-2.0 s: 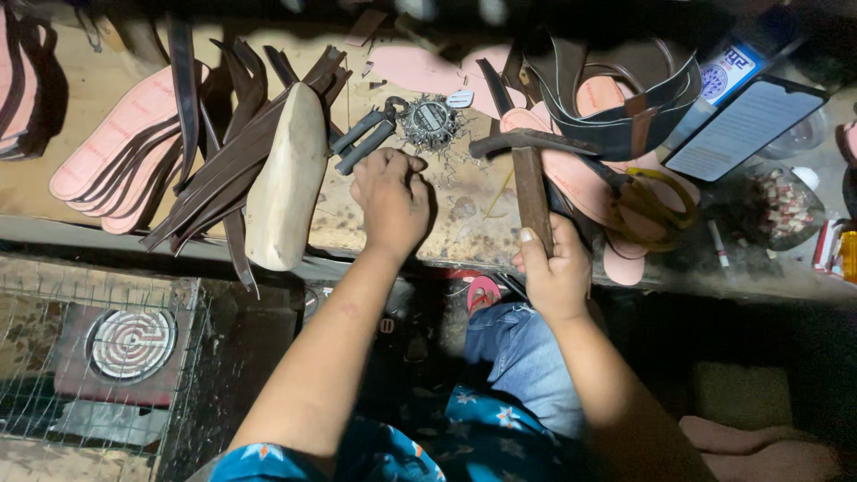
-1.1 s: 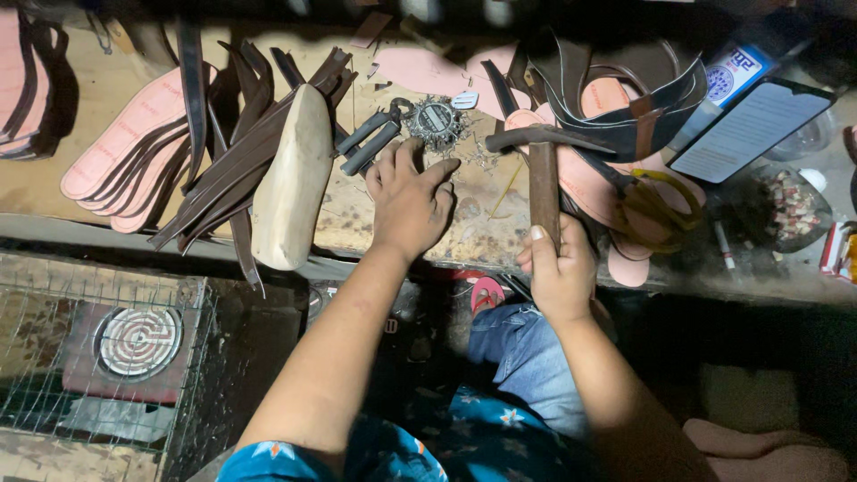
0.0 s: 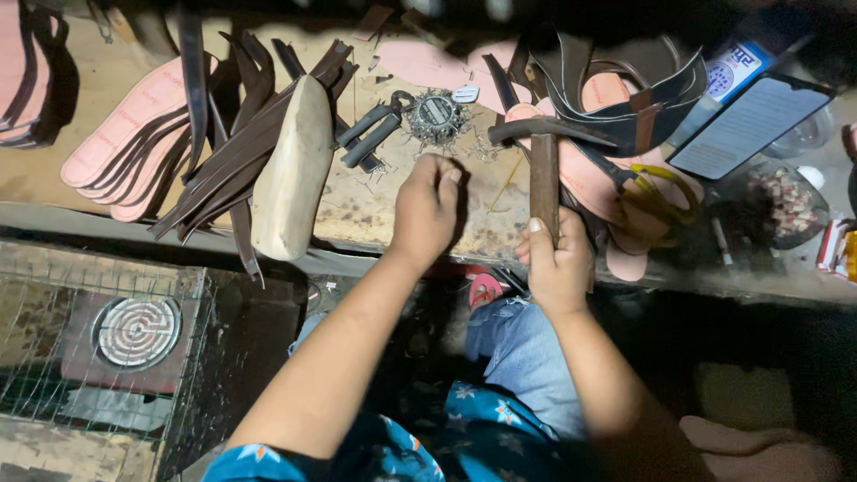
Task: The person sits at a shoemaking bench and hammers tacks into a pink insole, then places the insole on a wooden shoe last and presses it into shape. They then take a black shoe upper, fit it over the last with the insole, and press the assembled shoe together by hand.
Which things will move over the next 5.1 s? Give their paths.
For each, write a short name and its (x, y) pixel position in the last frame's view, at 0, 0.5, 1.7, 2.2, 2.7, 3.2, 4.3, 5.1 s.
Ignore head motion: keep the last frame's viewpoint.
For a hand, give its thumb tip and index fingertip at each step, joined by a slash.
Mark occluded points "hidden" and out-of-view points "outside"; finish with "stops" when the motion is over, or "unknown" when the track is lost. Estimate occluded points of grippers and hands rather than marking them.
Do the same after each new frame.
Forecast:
wooden-handled cobbler's hammer: (544, 178) (512, 208) (529, 192) (530, 192) (530, 191) (528, 189) (485, 248) (469, 249)
left hand: (449, 175)/(449, 173) (423, 218)/(424, 216) (454, 184)/(458, 173) (471, 180)/(472, 167) (471, 161)/(467, 150) (433, 219)/(435, 215) (415, 238)/(414, 221) (423, 240)/(411, 214)
right hand: (534, 221)/(535, 218) (507, 243)/(509, 241) (523, 226)/(523, 224) (524, 226)/(525, 221) (523, 224)/(525, 219) (521, 224)/(524, 220) (488, 287)/(489, 273) (477, 284)/(484, 269)

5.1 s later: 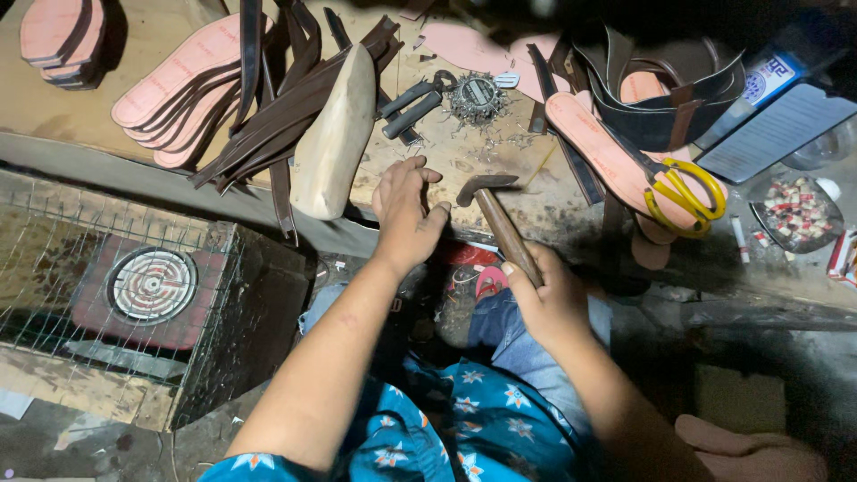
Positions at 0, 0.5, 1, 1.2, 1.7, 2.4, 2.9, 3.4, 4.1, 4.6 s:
wooden-handled cobbler's hammer: (501, 225) (498, 232) (496, 223) (499, 225) (495, 220) (496, 218) (502, 220) (494, 226) (529, 203) (562, 166)
left hand: (446, 211)/(435, 177) (446, 209)/(434, 174) (448, 211)/(433, 173) (449, 210)/(434, 174) (447, 211)/(434, 174) (438, 210)/(434, 174) (451, 206)/(432, 172) (450, 205)/(433, 174) (445, 201)/(444, 183) (451, 202)/(454, 199)
right hand: (508, 267)/(517, 251) (506, 277)/(523, 237) (505, 272)/(519, 230) (505, 274)/(520, 231) (507, 269)/(519, 225) (509, 266)/(520, 223) (511, 269)/(525, 226) (506, 276)/(518, 232) (533, 249)/(549, 216) (562, 205)/(576, 184)

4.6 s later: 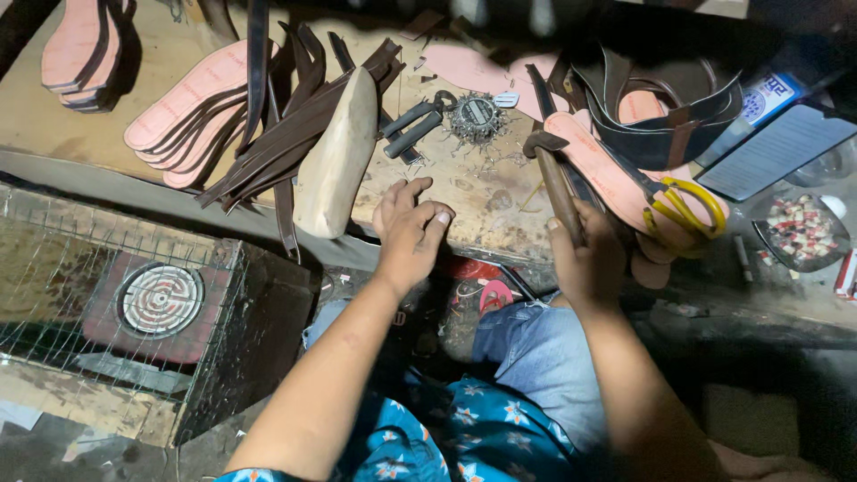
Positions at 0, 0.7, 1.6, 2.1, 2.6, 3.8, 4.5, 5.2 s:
wooden-handled cobbler's hammer: (556, 185) (557, 187) (556, 188) (555, 189) (556, 190) (509, 239) (489, 249) (492, 240)
left hand: (445, 220)/(449, 217) (425, 183)/(424, 180) (442, 131)/(436, 121) (434, 150)/(443, 131) (435, 138)/(440, 132) (438, 222)/(427, 197) (436, 221)/(424, 190) (435, 223)/(420, 188)
right hand: (555, 223)/(569, 202) (554, 224)/(567, 204) (553, 223)/(570, 205) (553, 222)/(570, 203) (552, 221)/(571, 203) (516, 285)/(528, 253) (494, 295)/(508, 251) (499, 290)/(515, 247)

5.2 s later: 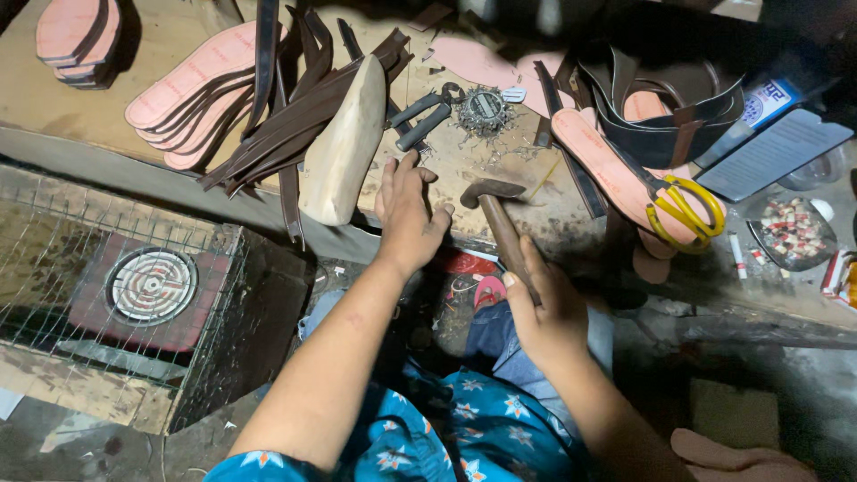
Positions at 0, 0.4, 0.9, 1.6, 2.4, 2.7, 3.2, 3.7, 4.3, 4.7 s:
wooden-handled cobbler's hammer: (503, 232) (499, 232) (491, 241) (497, 233) (494, 238) (504, 234) (552, 184) (567, 175) (586, 166) (586, 167)
left hand: (444, 214)/(430, 178) (445, 213)/(430, 177) (442, 214)/(428, 175) (444, 213)/(430, 176) (446, 209)/(431, 176) (447, 206)/(431, 176) (450, 218)/(451, 205) (437, 175)/(435, 172) (488, 173)/(492, 156) (519, 169)/(532, 153)
right hand: (510, 281)/(526, 239) (504, 284)/(521, 239) (501, 287)/(512, 243) (505, 281)/(519, 239) (500, 284)/(513, 242) (508, 281)/(524, 239) (552, 215)/(567, 189) (560, 210)/(580, 194) (572, 208)/(586, 201) (573, 206)/(589, 196)

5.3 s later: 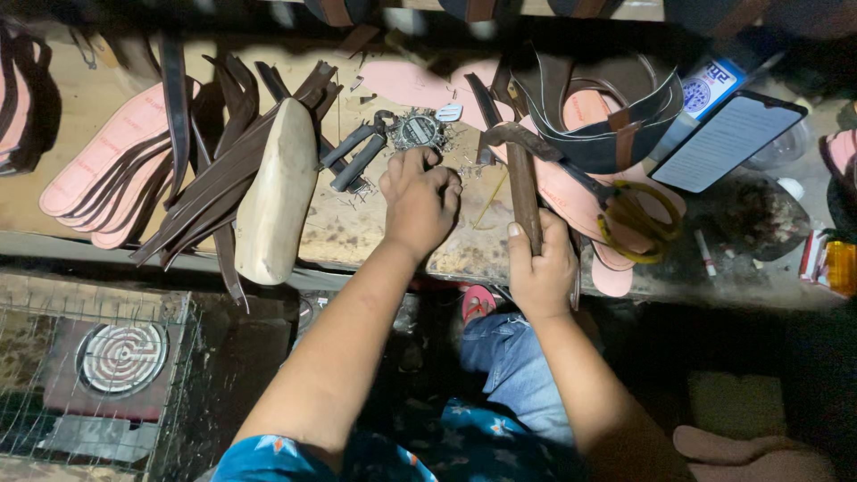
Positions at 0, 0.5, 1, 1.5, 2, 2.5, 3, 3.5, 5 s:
wooden-handled cobbler's hammer: (522, 186) (522, 186) (516, 186) (462, 274) (440, 284) (440, 283) (441, 277) stops
left hand: (451, 194)/(452, 190) (404, 238)/(407, 233) (384, 260)/(389, 250) (390, 253)/(383, 239) (387, 255)/(388, 248) stops
right hand: (516, 229)/(532, 214) (516, 230)/(532, 217) (513, 231)/(524, 214) (469, 318)/(476, 288) (452, 330)/(458, 284) stops

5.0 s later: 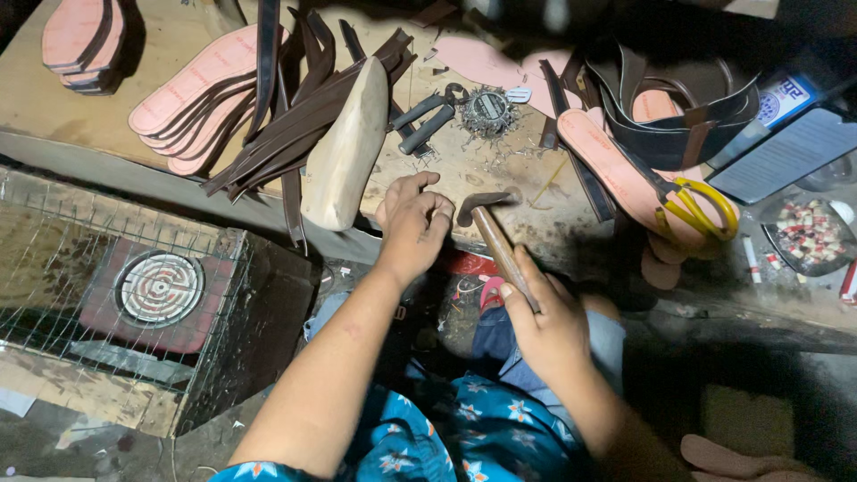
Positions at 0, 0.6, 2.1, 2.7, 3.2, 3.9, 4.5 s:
wooden-handled cobbler's hammer: (498, 244) (497, 250) (588, 167) stops
round magnet covered in tacks: (489, 110) (489, 110) (489, 110) (489, 110) (495, 106) (513, 124) (492, 118)
left hand: (445, 219)/(447, 214) (448, 219)/(442, 205) (438, 197)/(438, 191) (478, 172)/(480, 159) (488, 124)/(474, 79) (502, 145)/(515, 100) (480, 106)/(492, 84)
right hand: (505, 292)/(519, 251) (502, 296)/(518, 252) (578, 208)/(591, 186) (582, 209)/(588, 197) (583, 210)/(592, 200) stops

